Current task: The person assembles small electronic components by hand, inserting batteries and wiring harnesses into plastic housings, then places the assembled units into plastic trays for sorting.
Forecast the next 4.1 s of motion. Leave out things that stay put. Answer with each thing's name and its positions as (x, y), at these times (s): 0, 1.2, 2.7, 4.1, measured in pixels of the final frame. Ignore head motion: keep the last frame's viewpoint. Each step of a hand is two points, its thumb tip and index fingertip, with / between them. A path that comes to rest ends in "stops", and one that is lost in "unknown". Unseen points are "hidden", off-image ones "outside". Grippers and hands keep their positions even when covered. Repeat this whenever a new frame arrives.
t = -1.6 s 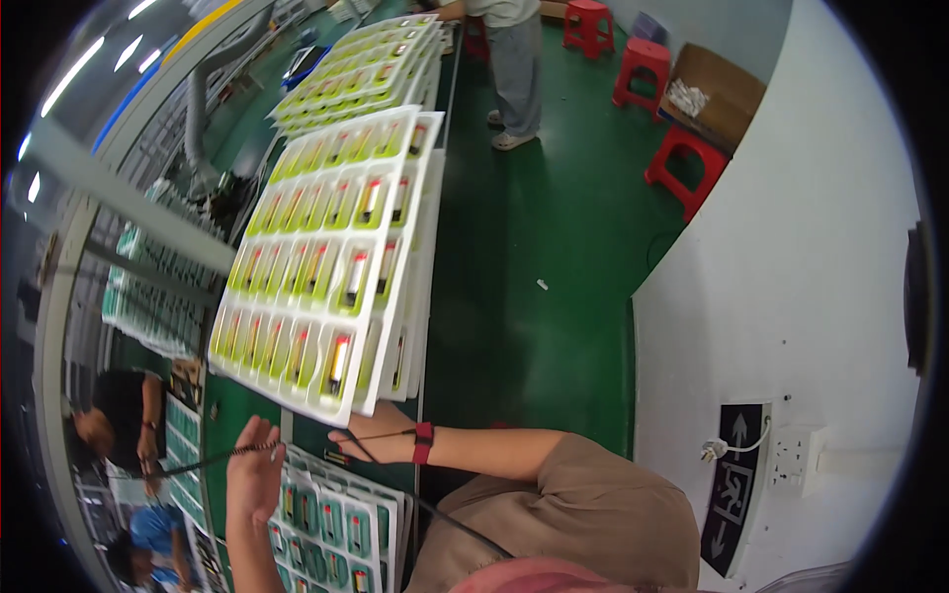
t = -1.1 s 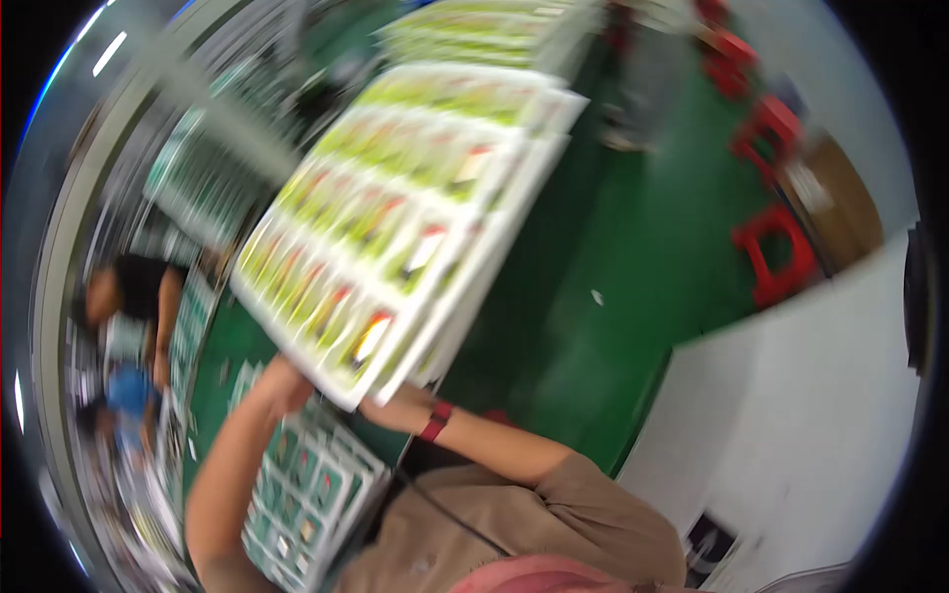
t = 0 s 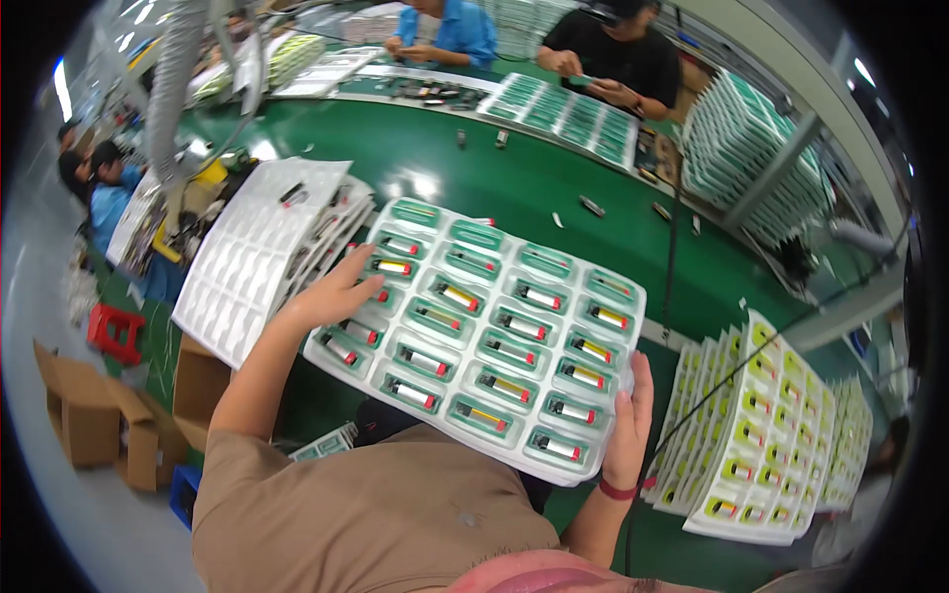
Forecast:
battery module with red cap: (482, 222) (506, 230) (293, 275) (347, 253)
battery module with red cap: (592, 206) (610, 217) (644, 398) (629, 414)
left hand: (380, 282)/(369, 249) (509, 230)/(509, 215) (300, 233)/(312, 247) (341, 262)/(357, 263)
right hand: (624, 391)/(638, 356) (619, 223)/(617, 216) (637, 387)/(632, 375) (617, 400)/(623, 385)

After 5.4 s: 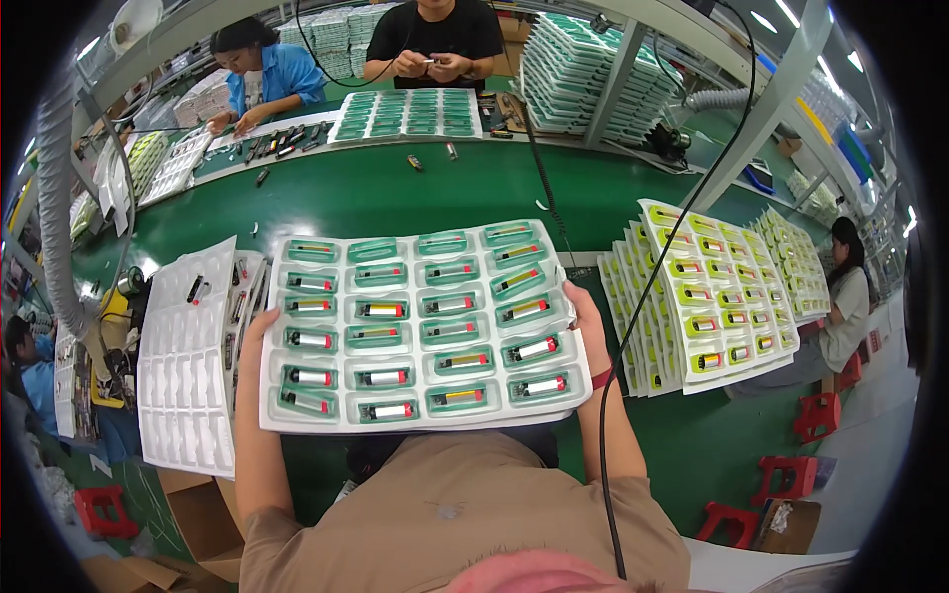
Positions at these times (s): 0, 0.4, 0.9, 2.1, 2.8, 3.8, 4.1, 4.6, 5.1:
white tray of green housings with batteries: (417, 326) (419, 326) (419, 322) (423, 319) (429, 317) (424, 328) (423, 319) (429, 318) (498, 318)
left hand: (277, 312)/(301, 300) (280, 310)/(314, 292) (277, 311)/(313, 288) (270, 304)/(299, 276) (282, 295)/(314, 276) (278, 310)/(304, 294) (278, 305)/(307, 303) (292, 287)/(324, 278) (309, 246)/(356, 231)
right hand: (566, 286)/(531, 279) (560, 301)/(535, 278) (567, 300)/(540, 274) (579, 291)/(553, 259) (572, 288)/(546, 266) (569, 287)/(537, 280) (557, 281)/(530, 270) (551, 276)/(545, 250) (669, 258)/(654, 227)

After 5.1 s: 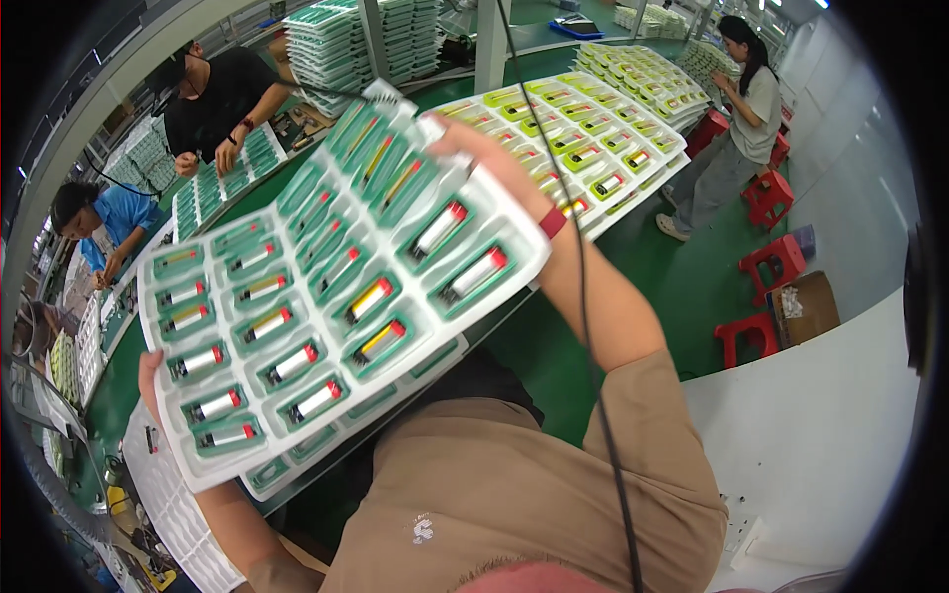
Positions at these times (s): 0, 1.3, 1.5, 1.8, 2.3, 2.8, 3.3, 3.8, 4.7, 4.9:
white tray of green housings with batteries: (314, 304) (569, 119) (576, 123) (569, 134) (524, 127) stops
battery module with red cap: hidden hidden hidden hidden (252, 307) (319, 347) (308, 355) stops
battery module with red cap: hidden hidden hidden hidden (541, 163) (291, 289) (260, 247) (465, 142) (245, 269) (249, 272)
green plastic housing: hidden (212, 349) (212, 349) (212, 349) (212, 349) (212, 349) (218, 349) (208, 328) (213, 304) (215, 300)
left hand: (163, 347)/(192, 311) (480, 111)/(457, 84) (478, 111)/(453, 93) (481, 117)/(479, 113) (270, 304)/(270, 291) (317, 353)/(315, 343) (212, 362)/(211, 356) (185, 323)/(198, 314) (186, 324)/(210, 292) (191, 322)/(212, 290)
right hand: (435, 141)/(409, 127) (645, 45)/(627, 46) (651, 66)/(632, 58) (681, 73)/(668, 60) (535, 178)/(506, 164) (294, 300)/(280, 282) (255, 245)/(242, 234) (464, 142)/(491, 101) (251, 263)/(239, 247) (255, 262)/(244, 247)

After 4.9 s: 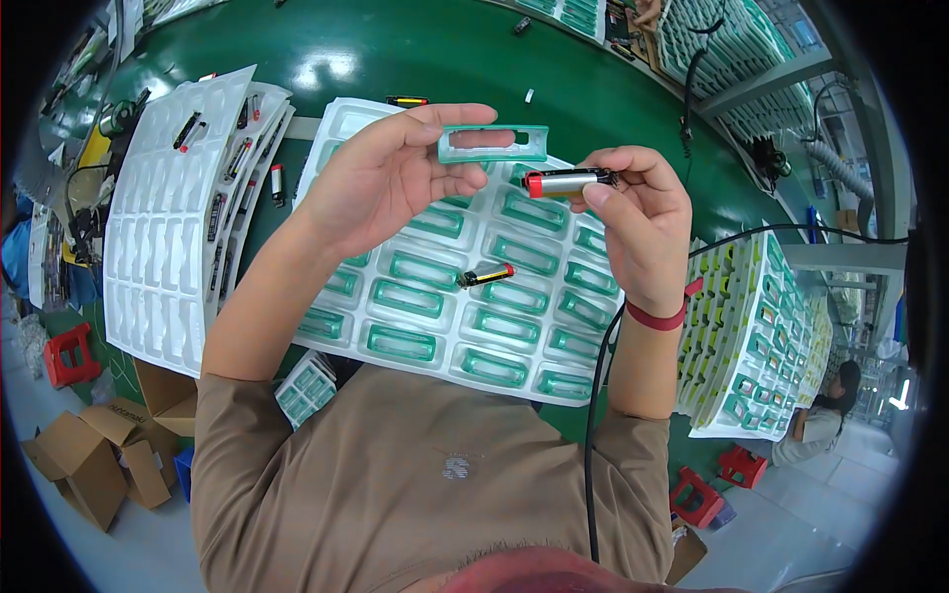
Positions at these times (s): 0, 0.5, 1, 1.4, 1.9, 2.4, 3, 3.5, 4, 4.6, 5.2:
battery module with red cap: (569, 181) (567, 172) (516, 172) (522, 171) (512, 175) (516, 171) (517, 172) hidden hidden (380, 126) (380, 126)
green plastic housing: (492, 142) (497, 153) (493, 158) (504, 160) (514, 168) (513, 166) (520, 169) (511, 196) (461, 204) (378, 128) (378, 128)
left hand: (430, 122)/(489, 114) (467, 141)/(497, 126) (465, 139)/(505, 135) (484, 156)/(519, 143) (506, 182)/(520, 150) (515, 183)/(522, 152) (516, 182)/(531, 153) (485, 206)/(513, 173) (436, 195)/(469, 170) (461, 255)/(508, 215) (681, 531)/(700, 526)
right hand: (593, 189)/(599, 156) (581, 174)/(598, 130) (535, 188)/(528, 157) (540, 184)/(544, 157) (551, 192)/(546, 171) (556, 186)/(552, 172) (553, 187)/(556, 160) (555, 226)/(556, 190) (554, 257)/(554, 206) (769, 525)/(788, 504) (689, 514)/(708, 485)

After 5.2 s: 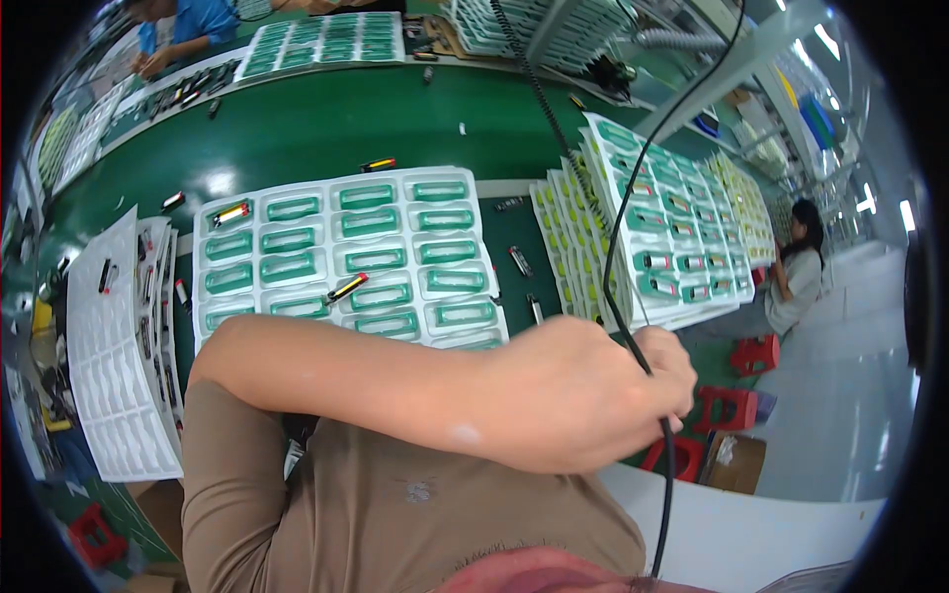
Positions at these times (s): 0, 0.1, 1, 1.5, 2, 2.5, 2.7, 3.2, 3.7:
battery module with red cap: (378, 165) (378, 165) (378, 165) (405, 167) (378, 137) (348, 187) (351, 178) (311, 197) (312, 200)
green plastic housing: (228, 246) (228, 246) (228, 246) (228, 246) (226, 247) (301, 214) (311, 207) stops
left hand: (638, 422)/(656, 405) (657, 447)/(671, 426) (667, 531)/(647, 523) (390, 324)/(406, 309) (218, 260)/(216, 249) (285, 201)/(310, 190) (284, 206)/(311, 193) (271, 200)/(316, 190) (284, 211)/(304, 195)
right hand: (643, 402)/(640, 360) (600, 359)/(602, 311) (502, 107)/(471, 122) (411, 169)/(406, 159) (397, 137)/(390, 132) (375, 190)/(368, 170) (382, 186)/(373, 168) (346, 203)/(341, 186) (335, 210)/(335, 194)

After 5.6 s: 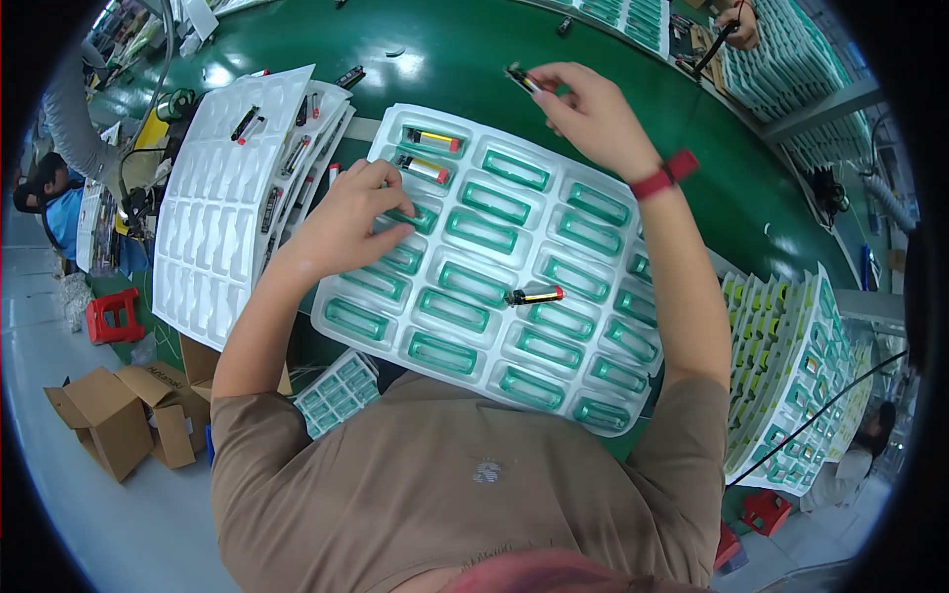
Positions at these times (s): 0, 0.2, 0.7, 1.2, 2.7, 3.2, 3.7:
battery module with red cap: (523, 80) (562, 141) (541, 232) (546, 226) hidden hidden hidden
green plastic housing: (409, 215) (407, 185) (519, 220) (532, 219) (578, 247) (550, 249) (619, 247)
left hand: (402, 225)/(407, 206) (408, 191)/(417, 175) (508, 177)/(540, 186) (506, 168)/(542, 185) (512, 237)/(554, 208) (479, 232)/(515, 208) (560, 226)/(584, 203)
right hand: (543, 97)/(536, 84) (578, 162)/(574, 140) (574, 240)/(563, 223) (578, 248)/(564, 225) (591, 259)/(590, 224) (558, 263)/(551, 230) (599, 247)/(614, 210)

